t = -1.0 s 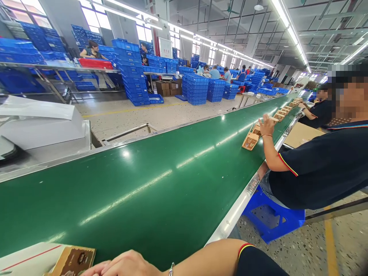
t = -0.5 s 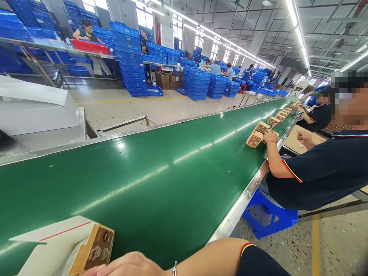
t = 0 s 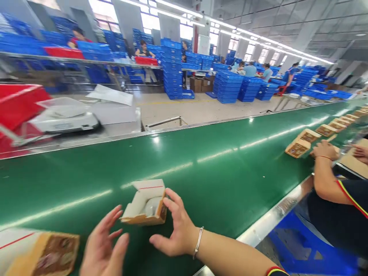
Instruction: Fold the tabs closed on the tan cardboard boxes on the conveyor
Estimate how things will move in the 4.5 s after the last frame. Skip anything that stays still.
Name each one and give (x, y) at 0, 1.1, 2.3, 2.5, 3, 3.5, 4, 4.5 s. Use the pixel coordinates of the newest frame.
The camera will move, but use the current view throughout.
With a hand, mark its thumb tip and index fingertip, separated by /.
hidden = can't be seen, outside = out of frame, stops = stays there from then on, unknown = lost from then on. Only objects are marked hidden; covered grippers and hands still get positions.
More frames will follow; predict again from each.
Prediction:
tan cardboard box: (147, 205) (175, 187) (309, 184) stops
tan cardboard box: (40, 253) (40, 253) (144, 210) (149, 212) (160, 211) (176, 207) (186, 197) (266, 186)
right hand: (148, 246)/(163, 200) (178, 180)/(186, 169) (146, 205)/(146, 197) (153, 196)/(150, 197) (161, 190)/(163, 179) (174, 182)/(172, 175) (196, 172)/(200, 164) (141, 225)/(140, 199)

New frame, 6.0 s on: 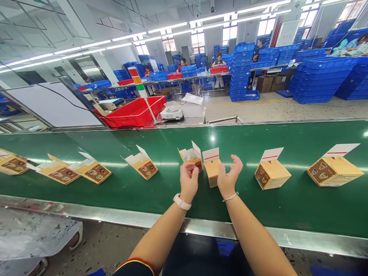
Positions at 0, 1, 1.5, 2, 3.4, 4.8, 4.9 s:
tan cardboard box: (191, 159) (201, 169) (216, 171) (229, 168) (304, 174) stops
tan cardboard box: (143, 164) (143, 164) (143, 164) (143, 164) (201, 170) (236, 169) (236, 169)
tan cardboard box: (94, 170) (94, 170) (94, 170) (94, 170) (94, 170) (189, 176) (192, 176)
left hand: (196, 167)/(191, 163) (205, 174)/(207, 170) (219, 167)/(218, 161) (231, 164)/(227, 160) (203, 166)/(201, 160) (192, 180)/(184, 171) (191, 179)/(189, 172)
right hand: (221, 166)/(228, 158) (210, 164)/(212, 174) (222, 167)/(230, 160) (222, 171)/(233, 165) unknown

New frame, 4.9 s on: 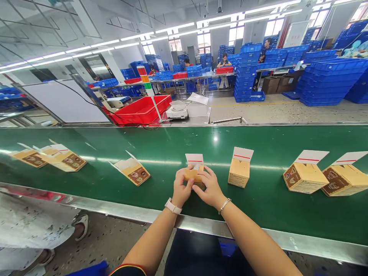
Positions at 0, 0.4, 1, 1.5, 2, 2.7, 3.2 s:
tan cardboard box: (194, 174) (201, 173) (213, 176) (222, 178) (256, 179) stops
tan cardboard box: (133, 171) (133, 171) (133, 171) (133, 171) (168, 170) (179, 170) (186, 171)
left hand: (193, 177)/(191, 170) (204, 174)/(207, 175) (211, 172)/(203, 167) (218, 173)/(215, 167) (173, 172)/(161, 166) (183, 174)/(184, 174) (190, 170)/(188, 164)
right hand: (192, 186)/(192, 176) (203, 176)/(203, 181) (217, 172)/(223, 168) (229, 172)/(234, 170) (184, 196)/(182, 179) (188, 172)/(189, 174) (193, 168)/(197, 162)

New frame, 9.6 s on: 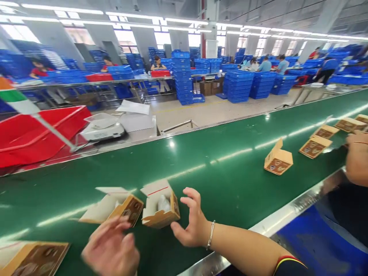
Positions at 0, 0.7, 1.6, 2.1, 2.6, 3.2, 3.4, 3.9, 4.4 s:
tan cardboard box: (160, 207) (180, 195) (208, 192) (274, 177) stops
tan cardboard box: (118, 209) (118, 209) (118, 209) (118, 209) (183, 180) (196, 178) (200, 177) (252, 172) (252, 172)
tan cardboard box: (35, 259) (35, 259) (35, 259) (35, 259) (35, 259) (35, 259) (35, 259) (35, 259) (182, 191)
right hand: (174, 225)/(181, 199) (177, 196)/(183, 198) (199, 185)/(195, 175) (221, 167)/(222, 164) (186, 185)/(184, 173) (200, 172)/(204, 165) (202, 169)/(206, 163) (207, 177)/(217, 167) (181, 193)/(179, 193)

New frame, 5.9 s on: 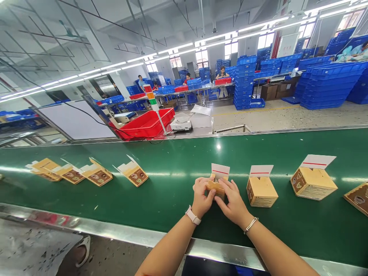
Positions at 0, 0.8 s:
tan cardboard box: (217, 184) (232, 187)
left hand: (217, 188)/(213, 187) (231, 187)/(227, 177)
right hand: (215, 197)/(215, 184) (235, 185)/(236, 175)

